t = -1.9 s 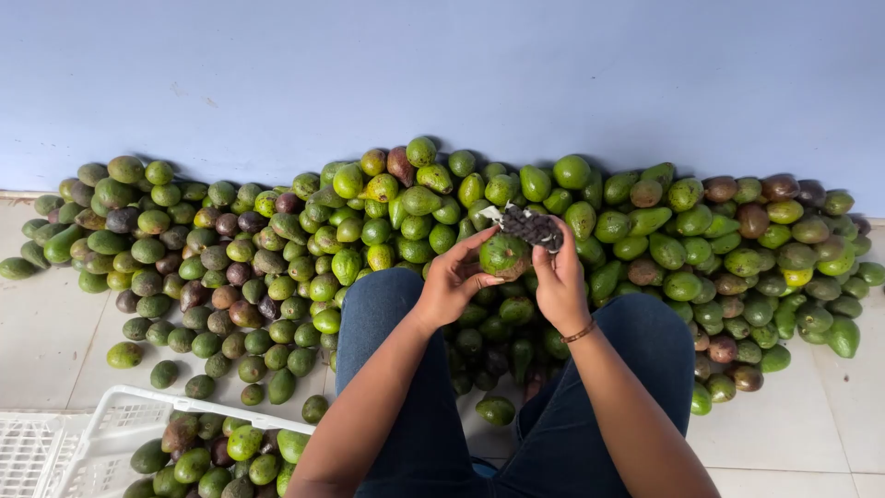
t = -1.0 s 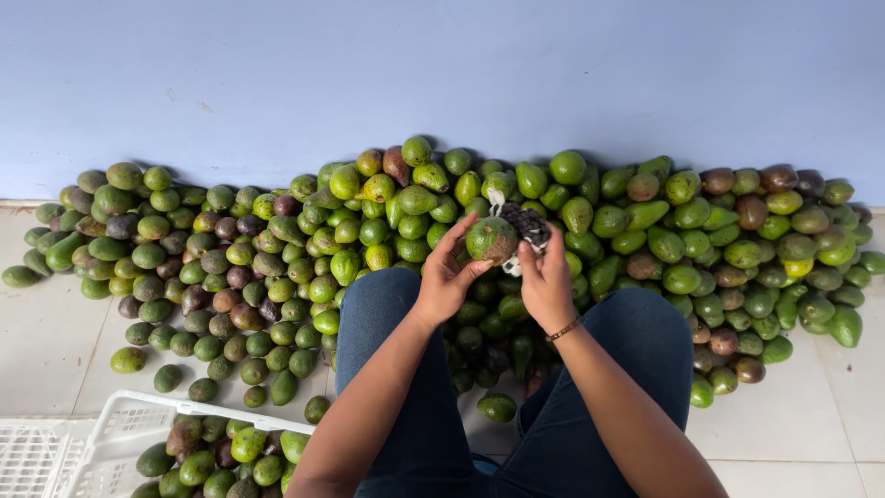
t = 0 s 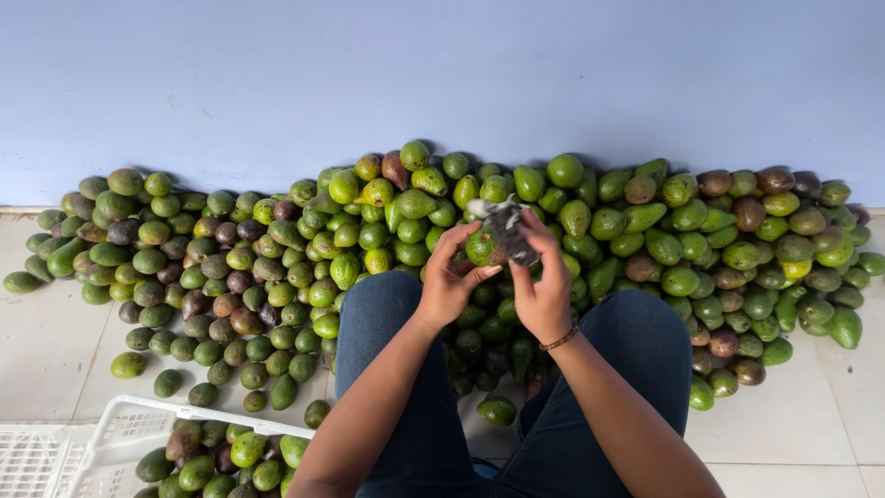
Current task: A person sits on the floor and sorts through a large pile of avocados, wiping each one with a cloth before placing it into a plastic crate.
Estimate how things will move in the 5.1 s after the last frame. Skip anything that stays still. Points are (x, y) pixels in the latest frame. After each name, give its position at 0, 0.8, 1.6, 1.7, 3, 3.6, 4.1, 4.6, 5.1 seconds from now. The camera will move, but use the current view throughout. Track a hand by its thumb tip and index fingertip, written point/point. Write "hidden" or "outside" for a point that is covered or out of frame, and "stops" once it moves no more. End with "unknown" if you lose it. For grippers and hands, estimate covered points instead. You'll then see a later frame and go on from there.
black and white checkered cloth: (507, 228) (524, 226) (519, 230) (505, 230) (500, 230) (498, 232) (512, 231) (488, 237) (517, 231)
left hand: (491, 263)/(476, 223) (488, 262)/(476, 216) (488, 259)/(472, 218) (492, 266)/(472, 223) (494, 269)/(474, 221) (493, 273)/(478, 226) (494, 273)/(474, 227) (482, 264)/(467, 227) (463, 241)/(469, 214)
right hand: (510, 250)/(517, 230) (524, 248)/(535, 235) (517, 249)/(527, 237) (511, 252)/(516, 237) (505, 250)/(511, 226) (509, 253)/(507, 230) (512, 251)/(524, 233) (495, 262)/(490, 244) (511, 253)/(528, 239)

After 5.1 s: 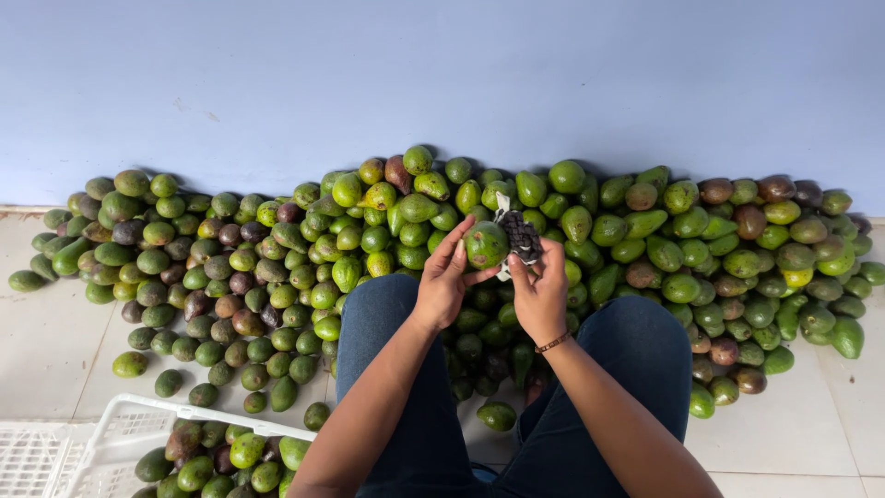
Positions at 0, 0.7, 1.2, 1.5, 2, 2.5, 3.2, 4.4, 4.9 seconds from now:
green avocado with brown patch: (485, 245) (486, 255) (490, 255) (481, 256) (469, 251) (451, 246) (452, 251) (470, 270) (453, 267)
black and white checkered cloth: (519, 235) (516, 231) (519, 231) (516, 248) (502, 270) (499, 262) (475, 254) (484, 251) (504, 245)
left hand: (464, 245)/(470, 218) (479, 259)/(477, 232) (496, 277)/(478, 231) (492, 282)/(475, 230) (492, 279)/(452, 235) (488, 273)/(439, 215) (467, 263)/(441, 220) (482, 286)/(466, 241) (464, 289)/(449, 231)
right hand: (512, 257)/(529, 244) (517, 251)/(530, 230) (526, 247)/(528, 225) (518, 249)/(512, 238) (502, 260)/(503, 254) (496, 266)/(508, 256) (480, 277)/(480, 262) (498, 261)/(494, 248) (518, 244)/(514, 232)

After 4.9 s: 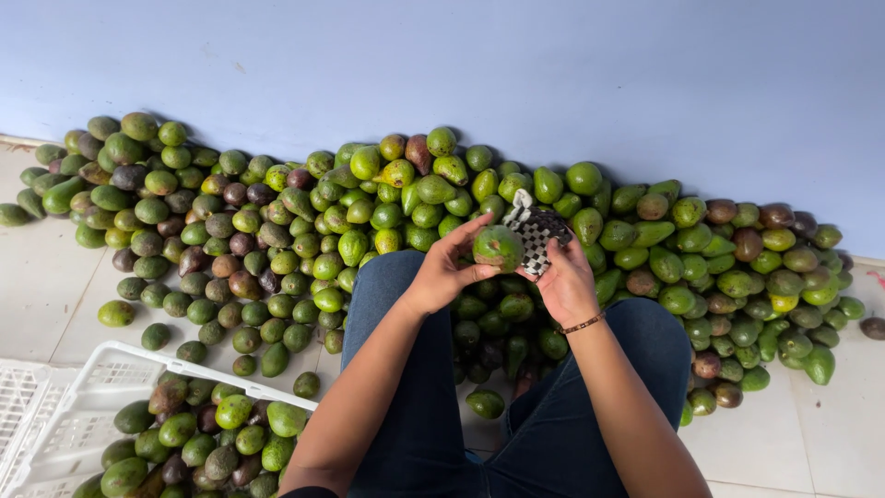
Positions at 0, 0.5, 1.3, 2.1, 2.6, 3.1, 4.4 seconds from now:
green avocado with brown patch: (496, 249) (355, 235) (206, 473) outside outside outside outside
black and white checkered cloth: (538, 237) (532, 248) (513, 279) (521, 274) (518, 278) (503, 287) (472, 287)
bright green avocado: (328, 300) (328, 300) (328, 300) (328, 300) (328, 300) (328, 300) (329, 281)
left hand: (498, 273)/(489, 214) (351, 249)/(336, 232) (189, 479)/(195, 484) outside outside (218, 420)/(196, 420) (314, 306)/(283, 287)
right hand: (553, 237)/(550, 224) (544, 246)/(547, 241) (520, 280)/(520, 267) (530, 272)/(524, 260) (526, 275)/(520, 262) (511, 289)/(506, 271) (481, 292)/(474, 273)

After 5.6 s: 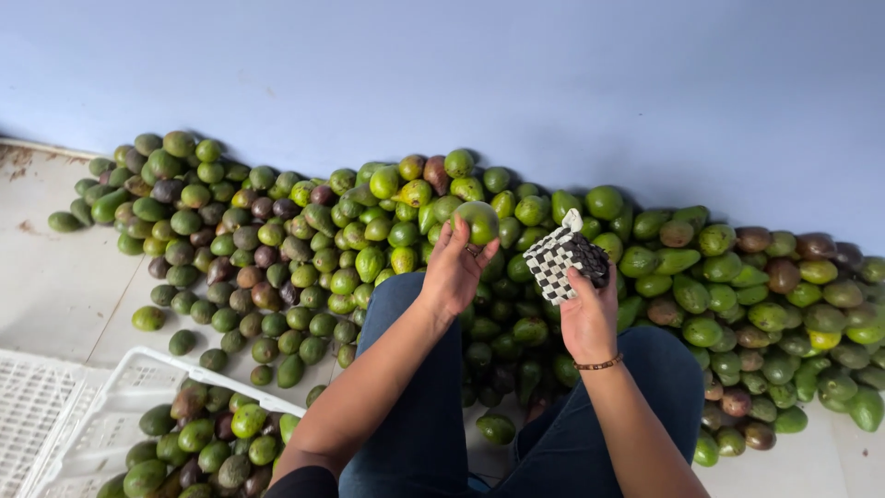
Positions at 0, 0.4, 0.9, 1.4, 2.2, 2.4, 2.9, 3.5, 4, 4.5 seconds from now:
bright green avocado: (474, 223) (508, 229) (524, 248) (529, 252) (533, 255) stops
left hand: (455, 217)/(469, 208) (489, 231)/(495, 208) (514, 257)/(514, 227) (512, 255)/(519, 223) (539, 279)/(530, 227) (538, 283)/(528, 233) stops
right hand: (563, 260)/(590, 249) (565, 260)/(595, 255) (556, 267)/(594, 261) (553, 270)/(582, 268) (555, 271)/(584, 269) (554, 272)/(578, 268) (552, 268)/(587, 246) (542, 265)/(571, 239) stops

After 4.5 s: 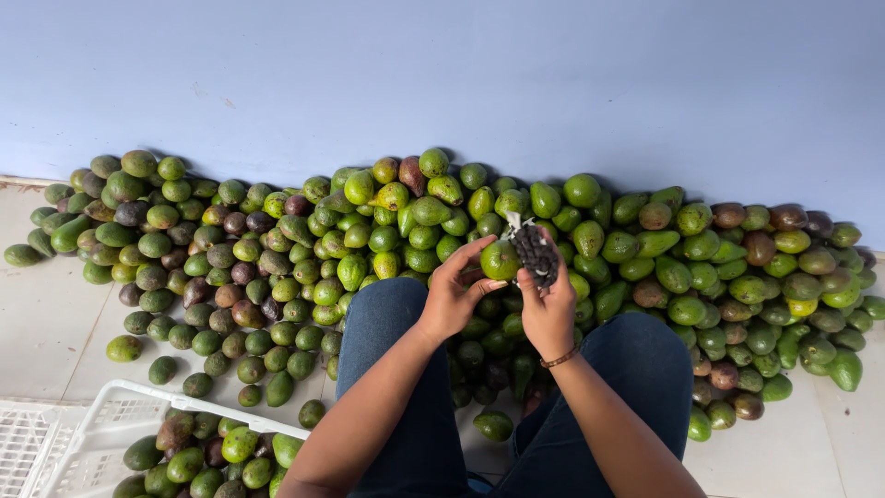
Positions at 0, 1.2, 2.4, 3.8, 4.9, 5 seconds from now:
right hand: (512, 268)/(539, 235) (515, 271)/(539, 233) (512, 273)/(533, 235) (522, 264)/(540, 238) (524, 268)/(540, 236) (534, 264)/(542, 240)

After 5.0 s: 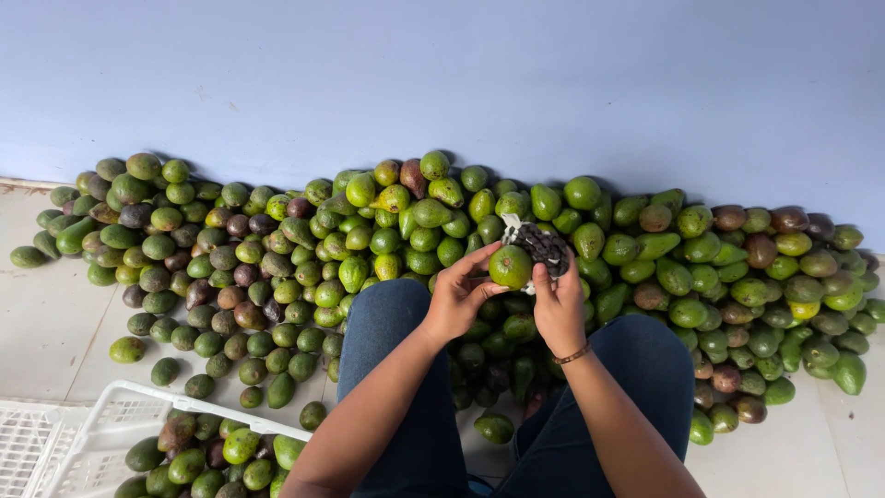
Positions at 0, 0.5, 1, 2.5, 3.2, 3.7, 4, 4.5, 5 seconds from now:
black and white checkered cloth: (539, 248) (531, 254) (544, 251) (537, 251) (535, 254) (512, 250) (535, 253) (501, 254) (538, 250)
left hand: (506, 285)/(500, 241) (505, 283)/(501, 242) (515, 287)/(501, 236) (503, 273)/(497, 231) (501, 271)/(495, 229) (504, 271)/(490, 233) (505, 274)/(486, 238) (499, 267)/(483, 231) (506, 274)/(494, 232)
right hand: (538, 263)/(546, 240) (524, 272)/(540, 237) (535, 264)/(549, 243) (537, 262)/(541, 241) (534, 263)/(535, 248) (502, 274)/(519, 243) (530, 265)/(539, 251) (496, 278)/(493, 256) (533, 263)/(543, 245)

